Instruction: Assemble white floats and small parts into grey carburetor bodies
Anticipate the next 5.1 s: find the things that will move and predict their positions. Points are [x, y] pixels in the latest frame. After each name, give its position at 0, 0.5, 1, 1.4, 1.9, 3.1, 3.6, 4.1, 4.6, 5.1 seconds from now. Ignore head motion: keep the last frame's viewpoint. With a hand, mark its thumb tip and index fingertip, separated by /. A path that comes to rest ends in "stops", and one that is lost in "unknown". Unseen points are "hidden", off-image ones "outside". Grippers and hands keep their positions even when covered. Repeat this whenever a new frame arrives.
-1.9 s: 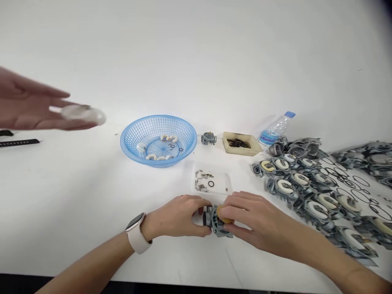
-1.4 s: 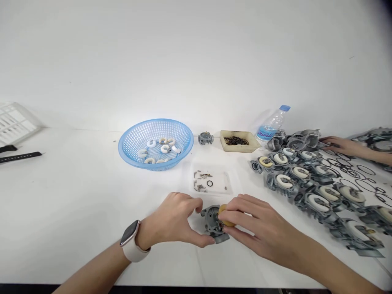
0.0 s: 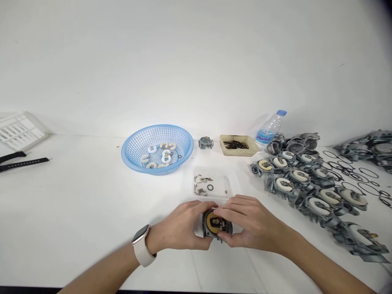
small metal pin: hidden hidden hidden hidden hidden [206, 178] [225, 204] [223, 214] stops
left hand: [211, 243]/[221, 209] [216, 233]/[220, 216] [218, 236]/[218, 217] [220, 238]/[217, 219] [221, 238]/[217, 217] [218, 237]/[217, 219] [217, 234]/[220, 213] stops
right hand: [222, 227]/[216, 219] [235, 227]/[224, 214] [222, 188]/[213, 183] [203, 183]/[192, 178] [212, 175]/[205, 171] [214, 181]/[210, 182] [227, 202]/[225, 205] [224, 212]/[223, 212] [225, 211]/[224, 209] [225, 209]/[220, 209]

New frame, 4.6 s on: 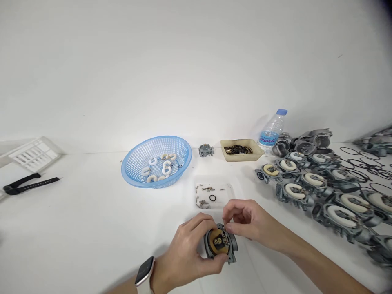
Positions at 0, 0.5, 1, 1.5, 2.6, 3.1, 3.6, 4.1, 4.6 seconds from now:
clear plastic parts tray: [213, 196] [213, 196] [213, 196] [213, 196] [216, 196] [214, 187] [213, 188] [214, 198] [212, 197]
left hand: [219, 256]/[220, 232] [218, 253]/[220, 231] [219, 252]/[218, 232] [221, 261]/[220, 227] [225, 267]/[221, 226] [224, 266]/[221, 226] [224, 266]/[221, 227] [224, 267]/[220, 227] [225, 259]/[219, 226]
right hand: [225, 226]/[225, 223] [225, 224]/[220, 224] [229, 242]/[222, 236] [229, 243]/[222, 237] [238, 197]/[233, 183] [235, 192]/[233, 192] [235, 193]/[232, 193] [235, 195]/[232, 192] [235, 242]/[220, 231]

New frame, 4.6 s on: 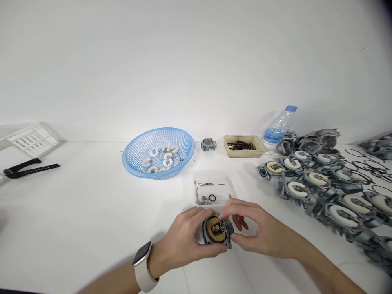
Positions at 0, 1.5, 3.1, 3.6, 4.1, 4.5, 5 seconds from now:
left hand: [224, 251]/[220, 219] [221, 248]/[223, 215] [222, 249]/[224, 217] [229, 257]/[223, 215] [228, 258]/[221, 211] [225, 252]/[222, 220] [225, 252]/[221, 219]
right hand: [235, 235]/[222, 224] [235, 232]/[215, 215] [235, 236]/[213, 210] [231, 230]/[217, 209] [230, 224]/[219, 205] [237, 238]/[218, 219] [233, 237]/[216, 218]

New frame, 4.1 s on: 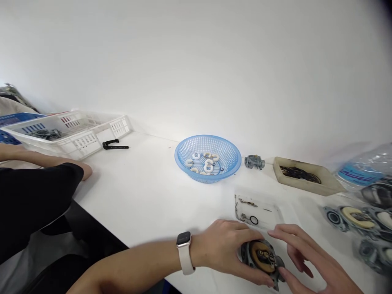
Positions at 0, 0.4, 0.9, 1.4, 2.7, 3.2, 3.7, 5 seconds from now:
left hand: outside/[270, 241] [274, 290]/[271, 252] [273, 290]/[270, 250] [269, 291]/[266, 251] [269, 293]/[269, 248] stops
right hand: [280, 262]/[269, 233] [290, 282]/[269, 247] [285, 279]/[267, 245] [287, 280]/[265, 245] [297, 293]/[273, 240] [288, 277]/[270, 235] [287, 275]/[270, 233] [330, 278]/[301, 226]

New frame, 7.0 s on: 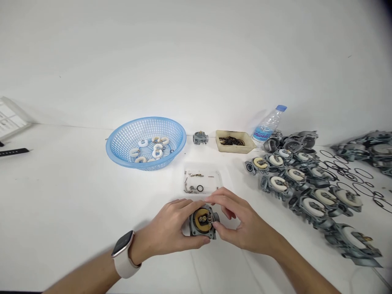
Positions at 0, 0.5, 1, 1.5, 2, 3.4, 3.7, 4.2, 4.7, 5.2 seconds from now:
left hand: [206, 240]/[211, 205] [201, 235]/[208, 206] [200, 234]/[208, 204] [201, 234]/[209, 206] [201, 234]/[209, 208] [201, 235]/[208, 212] [202, 234]/[209, 209] [201, 234]/[210, 207] [201, 234]/[209, 209] [201, 236]/[208, 215]
right hand: [218, 225]/[203, 204] [217, 230]/[202, 203] [219, 228]/[204, 203] [219, 230]/[204, 207] [219, 236]/[202, 209] [219, 234]/[204, 212] [218, 230]/[204, 210] [217, 231]/[203, 205] [217, 233]/[202, 207] [218, 238]/[202, 210]

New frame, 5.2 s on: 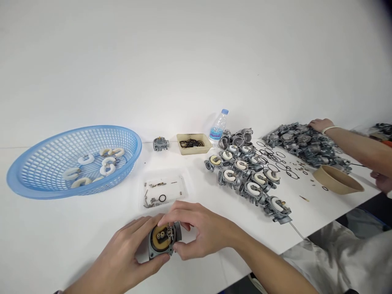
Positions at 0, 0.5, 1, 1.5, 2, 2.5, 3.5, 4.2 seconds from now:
left hand: [161, 251]/[168, 225] [166, 255]/[169, 218] [167, 258]/[169, 215] [167, 257]/[170, 214] [166, 255]/[169, 219] [166, 257]/[170, 220] [166, 256]/[169, 221] [166, 257]/[167, 225]
right hand: [177, 248]/[155, 225] [181, 242]/[157, 223] [179, 240]/[158, 214] [180, 241]/[157, 215] [178, 230]/[158, 220] [179, 236]/[157, 222] [179, 237]/[157, 222] [180, 237]/[158, 232]

